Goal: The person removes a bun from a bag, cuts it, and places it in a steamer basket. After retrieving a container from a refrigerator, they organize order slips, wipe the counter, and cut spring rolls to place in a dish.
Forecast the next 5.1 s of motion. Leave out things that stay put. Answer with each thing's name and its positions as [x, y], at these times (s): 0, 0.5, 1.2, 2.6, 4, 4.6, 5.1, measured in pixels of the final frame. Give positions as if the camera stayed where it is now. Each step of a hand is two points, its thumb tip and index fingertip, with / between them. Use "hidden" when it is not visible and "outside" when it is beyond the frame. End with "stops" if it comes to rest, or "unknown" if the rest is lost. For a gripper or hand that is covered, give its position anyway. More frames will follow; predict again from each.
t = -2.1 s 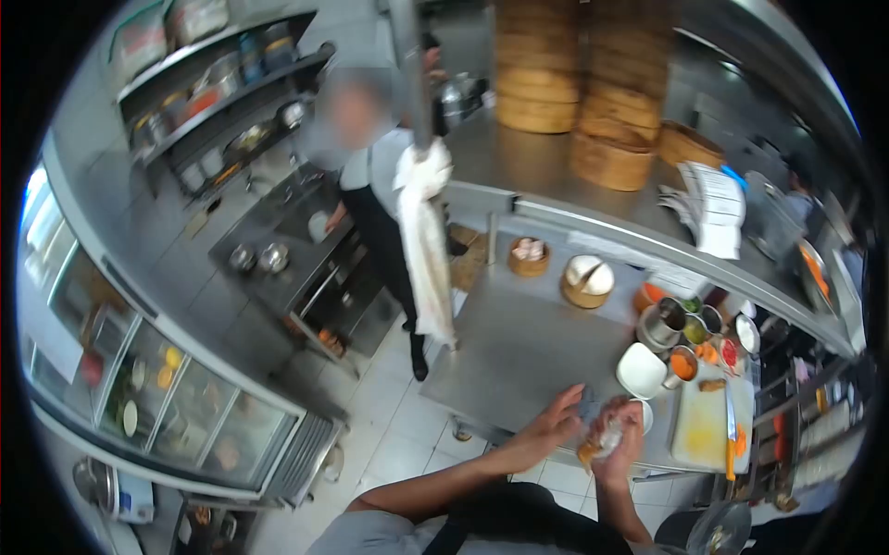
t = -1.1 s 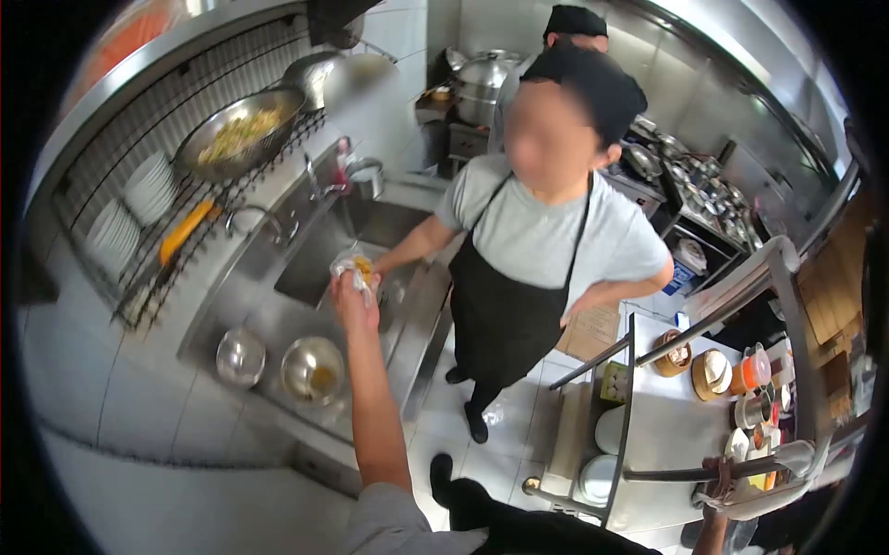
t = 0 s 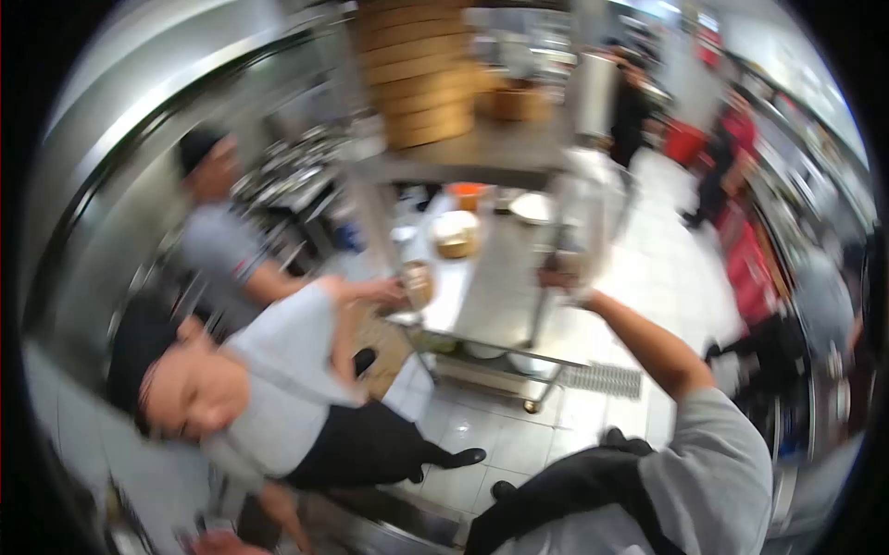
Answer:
knotted white towel: [586, 222] [622, 259] [579, 227] stops
row of overlapping order slips: [498, 166] [498, 166] [498, 166] [507, 165] [522, 164] [526, 153] [526, 153]
left hand: outside/[193, 530] [641, 237]/[618, 222] [604, 237]/[601, 237] [624, 164]/[617, 165] [571, 143]/[561, 143] [570, 150]/[556, 155] [604, 98]/[599, 93]
right hand: [552, 282]/[542, 268] [640, 325]/[631, 314] [639, 225]/[636, 231] [569, 116]/[559, 113] [581, 146]/[574, 153] [596, 168]/[583, 171] [559, 66]/[544, 55]

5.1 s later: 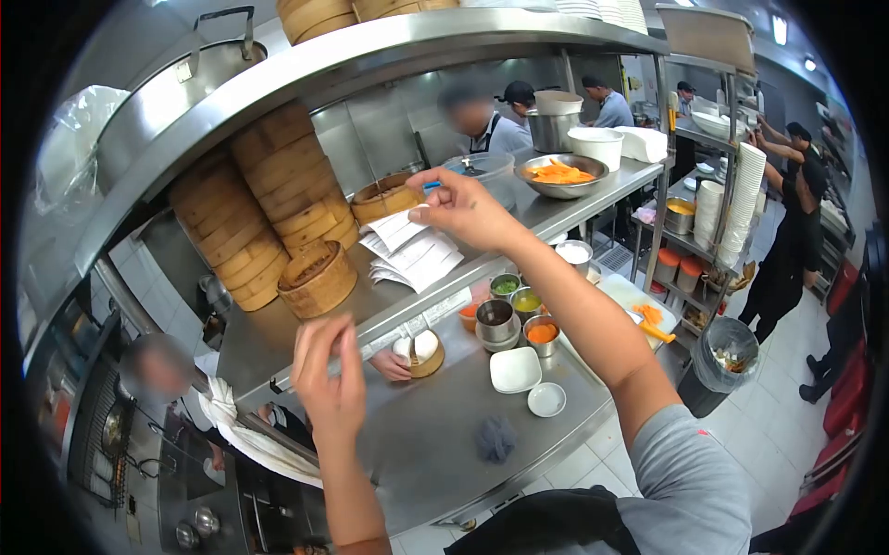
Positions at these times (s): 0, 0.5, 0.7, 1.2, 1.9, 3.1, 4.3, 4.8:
stack of paper order slips: [413, 250] [407, 247] [406, 249] [411, 246] [409, 249] [368, 260] hidden hidden
left hand: [348, 328]/[345, 315] [389, 290]/[387, 269] [385, 291]/[386, 264] [389, 293]/[393, 268] [388, 298]/[397, 273] unknown
right hand: [416, 213]/[411, 186] [430, 253]/[400, 182] [429, 250]/[400, 182] [429, 213]/[414, 170] [426, 254]/[405, 163] unknown

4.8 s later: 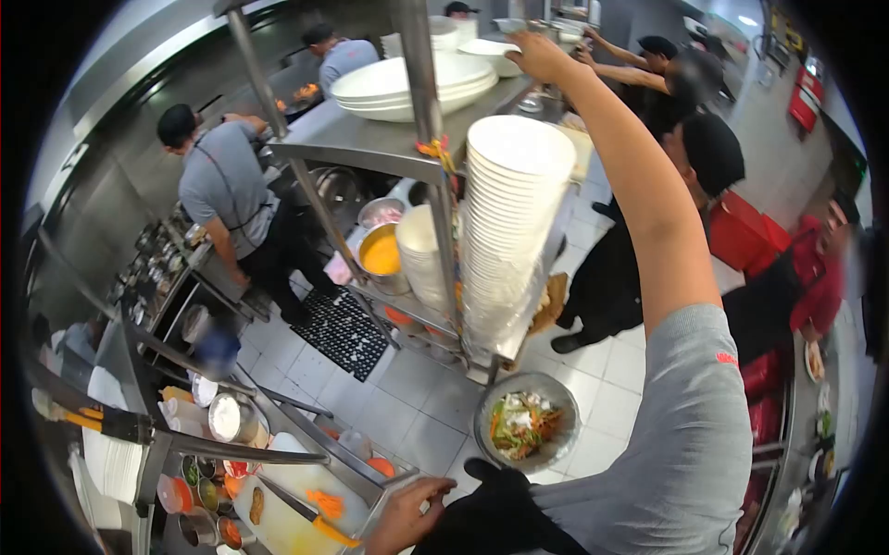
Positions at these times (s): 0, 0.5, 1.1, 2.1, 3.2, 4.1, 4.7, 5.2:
white square dish: [492, 54] [491, 51] hidden outside outside stops
gray wiping cloth: outside outside outside outside outside outside [272, 539] outside
knife with orange handle: [308, 513] [308, 513] [308, 513] [308, 513] [290, 503] [275, 552] [367, 501] [334, 515]
left hand: [440, 496]/[451, 483] [412, 518]/[412, 512] [393, 511]/[399, 496] outside outside/[257, 551] outside [279, 530]/[265, 520] outside
right hand: [507, 50]/[508, 36] [514, 71]/[510, 56] [699, 215]/[715, 136] outside outside outside [410, 540]/[387, 538] [373, 548]/[351, 541]

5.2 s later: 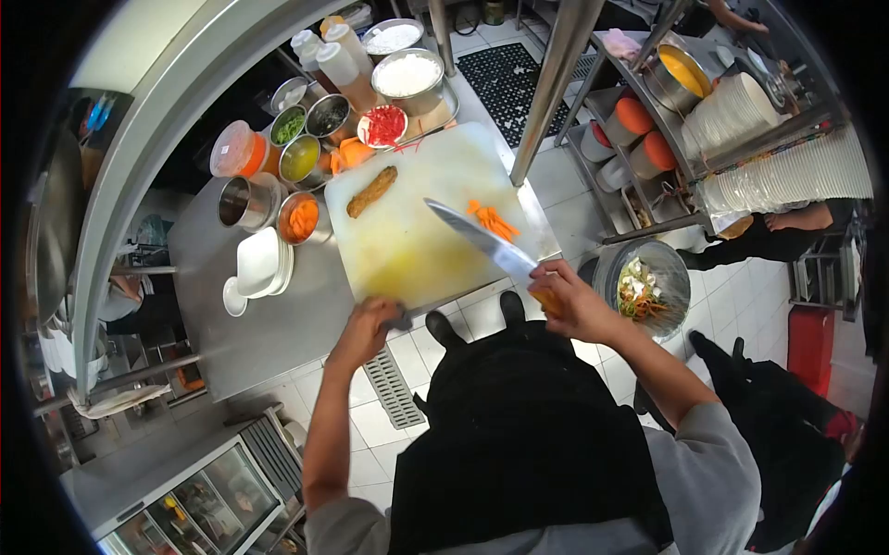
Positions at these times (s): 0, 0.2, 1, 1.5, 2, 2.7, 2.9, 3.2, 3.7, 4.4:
gray wiping cloth: [390, 316] [325, 312] stops
knife with orange handle: [493, 250] [453, 256] [517, 260] [525, 254] [544, 255] [549, 256] [548, 254] [555, 256] [548, 262] [458, 263]
fried spring roll: [371, 191] [371, 191] [371, 191] [371, 191] [371, 191] [371, 191] [371, 191] [371, 191] [371, 191] [397, 259]
left hand: [373, 322]/[389, 306] [323, 324]/[330, 301] [384, 159]/[393, 141] [380, 119]/[383, 109] [423, 146]/[412, 146] [389, 115]/[383, 116] [399, 112]/[393, 111] [428, 125]/[421, 124] [386, 107]/[382, 108] [385, 266]/[393, 247]
right hand: [551, 314]/[538, 291] [510, 319]/[491, 290] [545, 338]/[538, 308] [547, 339]/[541, 307] [560, 342]/[557, 307] [566, 346]/[562, 310] [566, 346]/[562, 311] [572, 348]/[566, 312] [576, 344]/[566, 304] [498, 314]/[502, 300]

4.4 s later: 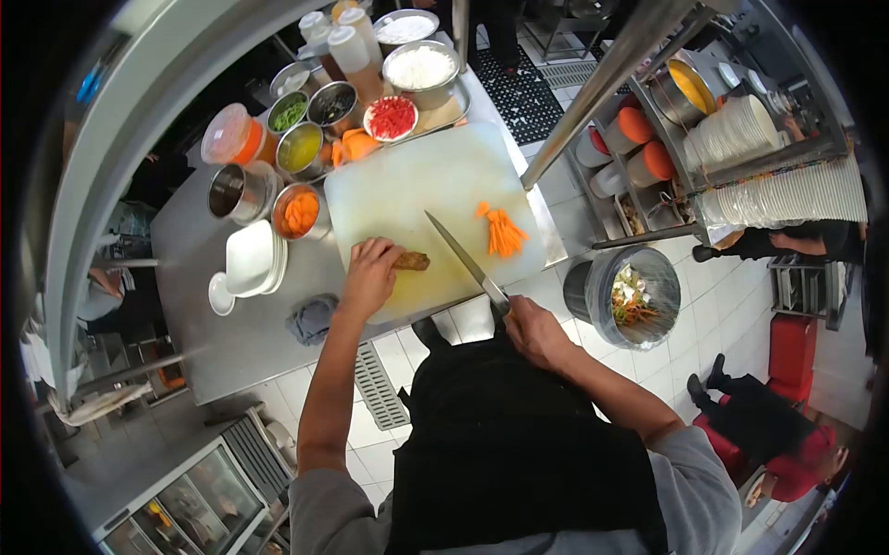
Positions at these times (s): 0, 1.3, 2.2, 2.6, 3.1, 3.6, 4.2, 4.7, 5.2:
knife with orange handle: [472, 266] [404, 268] [388, 266] [415, 297] [373, 266] [379, 274] [384, 295] [358, 271] [373, 287]
left hand: [389, 267]/[400, 246] [401, 266]/[398, 257] [389, 264]/[387, 255] [390, 264]/[387, 254] [384, 266]/[379, 258] [383, 266]/[379, 255] [375, 264]/[371, 257] stops
right hand: [508, 319]/[512, 306] [462, 304]/[469, 289] [449, 300]/[455, 288] [479, 330]/[482, 317] [433, 296]/[438, 283] [440, 307]/[444, 293] [449, 329]/[453, 314] [422, 302]/[428, 290] [434, 321]/[438, 307]

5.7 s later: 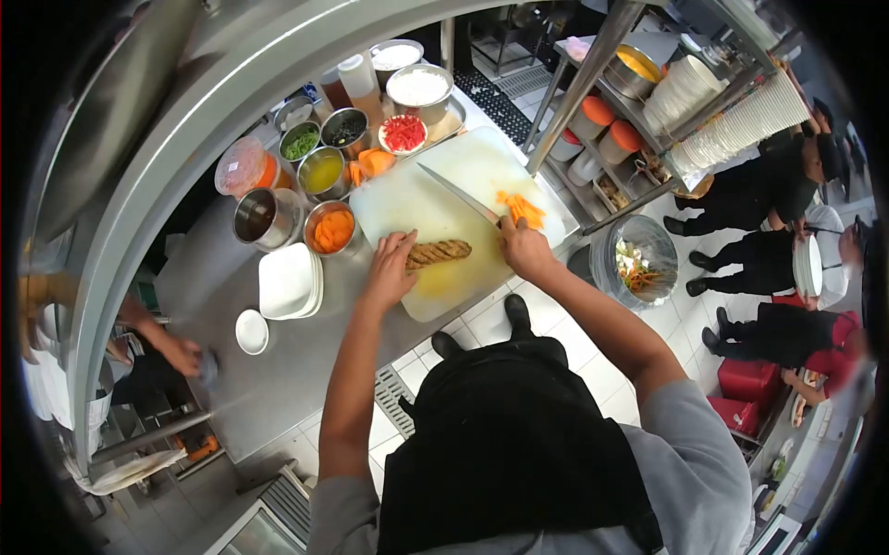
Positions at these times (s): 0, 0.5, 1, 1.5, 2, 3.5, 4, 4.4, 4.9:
white square dish: [286, 280] [286, 280] [286, 280] [291, 288] [273, 310] outside outside hidden hidden
knife with orange handle: [465, 197] [488, 220] stops
fried spring roll: [436, 253] [430, 261] [276, 285] [285, 286] [273, 316] outside outside hidden hidden
left hand: [411, 267]/[410, 227] [416, 271]/[422, 250] [283, 300]/[268, 276] [270, 295]/[264, 305] [255, 331]/[261, 329] [582, 492]/[578, 487] [465, 519]/[453, 507] [388, 482]/[390, 476] [244, 368]/[254, 363]
right hand: [502, 240]/[507, 225] [446, 273]/[434, 245] [300, 273]/[281, 268] [310, 281]/[327, 272] [306, 313]/[317, 296] outside outside [518, 522]/[517, 521] [366, 442]/[355, 436]

